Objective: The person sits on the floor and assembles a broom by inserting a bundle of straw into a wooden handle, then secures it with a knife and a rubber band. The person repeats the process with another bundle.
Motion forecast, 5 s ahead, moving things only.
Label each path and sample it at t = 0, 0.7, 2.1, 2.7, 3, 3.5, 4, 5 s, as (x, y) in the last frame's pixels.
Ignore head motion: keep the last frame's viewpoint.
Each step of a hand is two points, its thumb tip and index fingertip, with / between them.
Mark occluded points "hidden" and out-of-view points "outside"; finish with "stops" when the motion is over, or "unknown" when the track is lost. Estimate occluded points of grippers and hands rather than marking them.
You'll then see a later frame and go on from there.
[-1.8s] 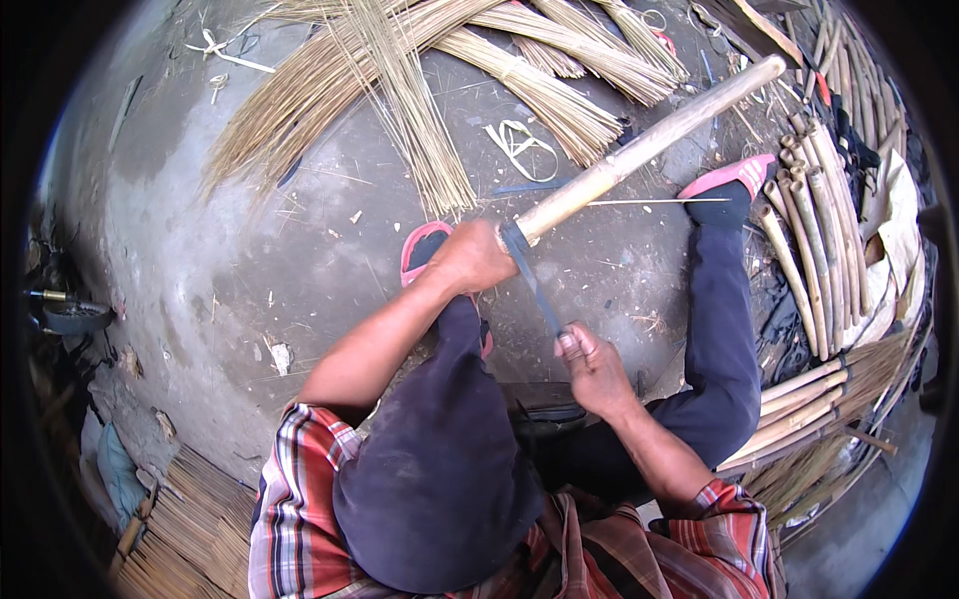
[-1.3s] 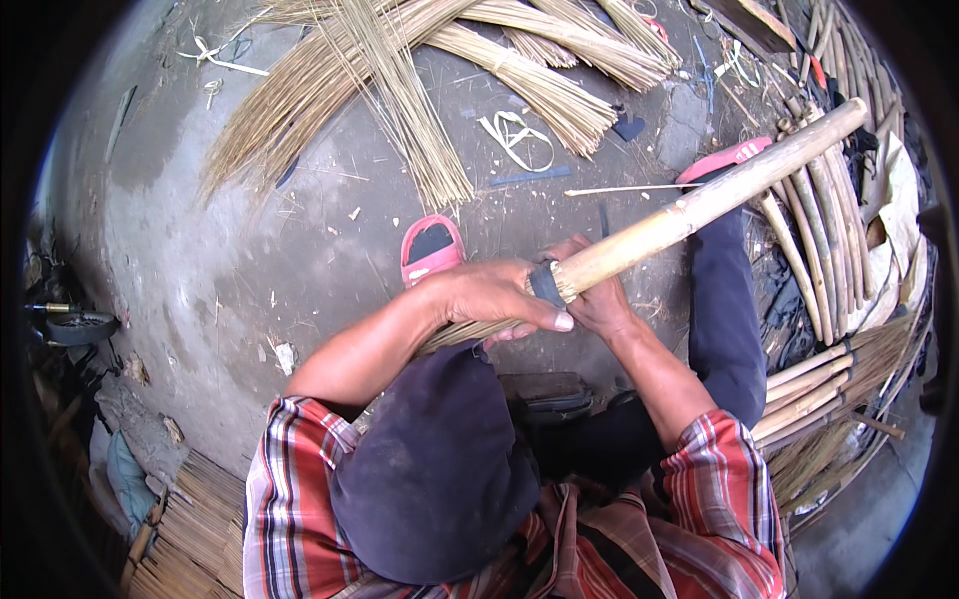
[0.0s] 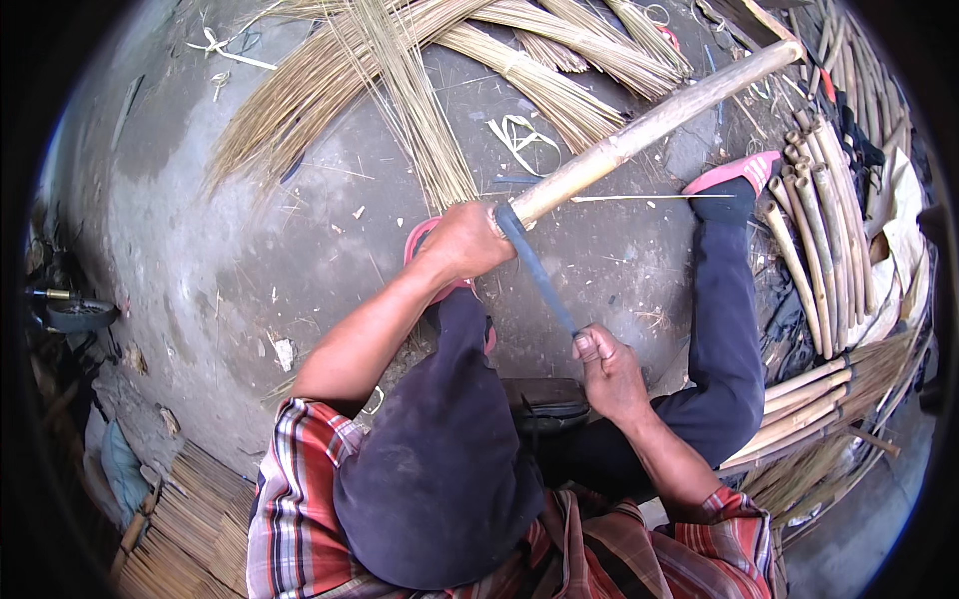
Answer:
straw broom with bamboo handle: (569, 180) (618, 237) (572, 221) (567, 220) (570, 216) (571, 223) (571, 216) (579, 227)
dark rubber strip: (527, 255) (542, 263) (526, 252) (537, 277) (542, 276) (537, 263) stops
left hand: (515, 245)/(501, 234) (563, 309)/(541, 297) (522, 266)/(500, 239) (519, 266)/(492, 246) (521, 270)/(491, 240) (527, 266)/(502, 243) (523, 259)/(493, 252) (536, 243)/(540, 276)
right hand: (579, 339)/(580, 352) (547, 252)/(555, 247) (543, 271)/(537, 291) (567, 340)/(573, 369) (579, 348)/(578, 375) (562, 304)/(556, 325) (562, 292)/(555, 317) (536, 259)/(532, 262)

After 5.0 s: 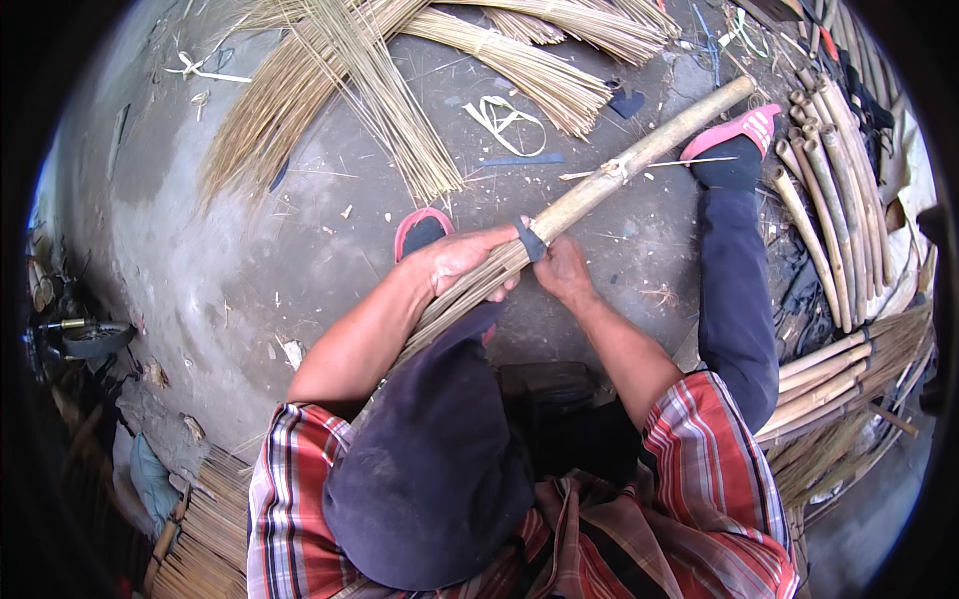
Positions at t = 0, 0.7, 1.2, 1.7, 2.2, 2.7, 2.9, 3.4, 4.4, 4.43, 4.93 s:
straw broom with bamboo handle: (569, 207) (537, 227) (566, 202) (564, 201) (563, 203) (563, 203) (583, 187) (588, 181) (832, 199) (848, 223) (835, 405)
dark rubber strip: (530, 240) (523, 237) (526, 235) (521, 233) (522, 233) (525, 235) (520, 234) (513, 234) (866, 124) (879, 176) (872, 394)
left hand: (524, 227)/(533, 261) (527, 251)/(512, 224) (526, 244)/(510, 237) (528, 240)/(519, 242) (533, 244)/(514, 245) (525, 236)/(524, 243) (534, 260)/(527, 249) (527, 256)/(513, 232) (833, 315)/(932, 276) (816, 315)/(912, 274) (706, 250)/(774, 172)
right hand: (532, 241)/(529, 244) (529, 207)/(529, 193) (549, 245)/(548, 245) (524, 258)/(540, 258) (531, 252)/(545, 249) (545, 262)/(554, 243) (549, 240)/(541, 219) (526, 227)/(515, 211) (714, 385)/(719, 388) (708, 388)/(711, 391) (769, 437)/(765, 443)

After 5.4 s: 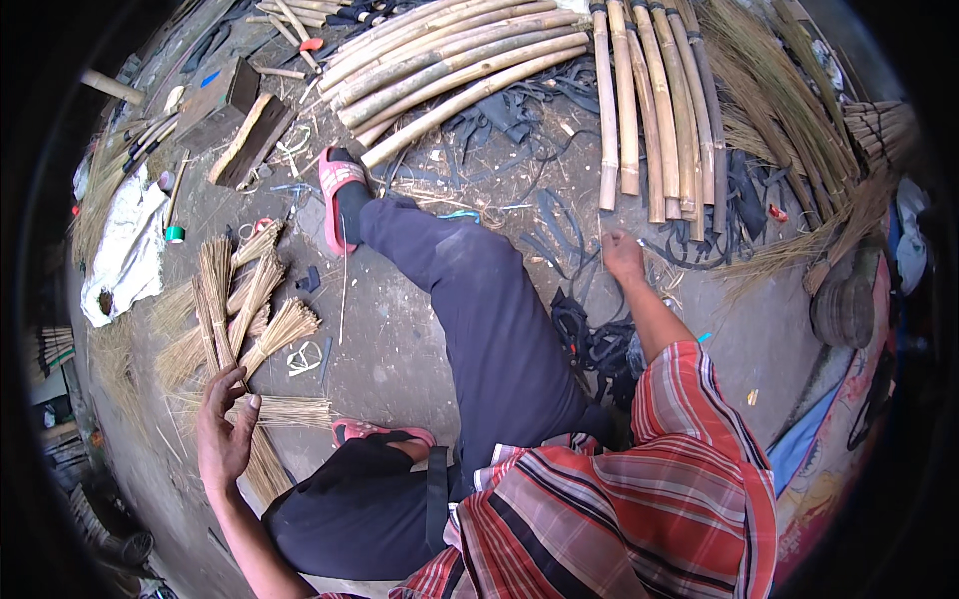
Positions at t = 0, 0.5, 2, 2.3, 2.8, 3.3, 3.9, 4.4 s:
hollow bamboo handle: hidden hidden (381, 98) (307, 59) (312, 319) (317, 348) (322, 367) (322, 367)
loose bundle of straw: (267, 410) (267, 410) (267, 410) (267, 410) (267, 410) (267, 410) (236, 403) (225, 527)
left hand: (255, 400)/(240, 371) (260, 400)/(247, 373) (264, 431)/(248, 402) (250, 428)/(228, 401) (346, 427)/(336, 418) (372, 413)/(364, 407) (315, 430)/(320, 425) (228, 478)/(250, 475)
right hand: (603, 233)/(607, 237) (600, 248)/(606, 249) (358, 118)/(341, 88) (245, 13)/(260, 4) (299, 197)/(320, 198) (289, 384)/(295, 359) (286, 410)/(288, 399) (272, 396)/(273, 376)

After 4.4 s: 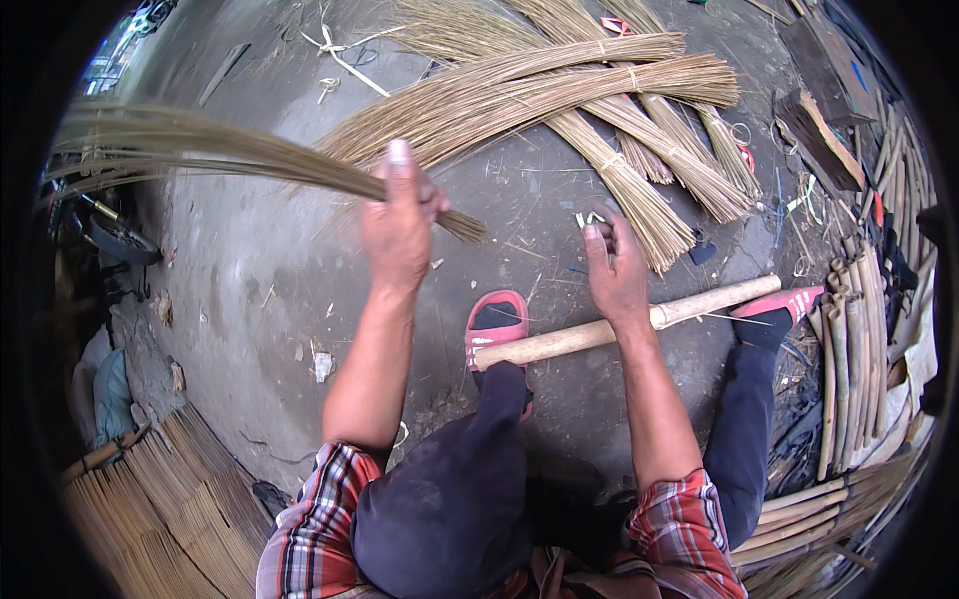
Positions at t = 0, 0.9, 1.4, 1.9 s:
hollow bamboo handle: (629, 323) (643, 314) (652, 238) (669, 250)
loose bundle of straw: (270, 157) (551, 126) (365, 181) (338, 245)
left hand: (399, 154)/(419, 198) (496, 357)/(489, 333) (464, 204)/(491, 175) (522, 199)/(517, 179)
right hand: (580, 230)/(593, 208) (596, 278)/(601, 285) (529, 227)/(541, 193) (553, 200)/(540, 182)

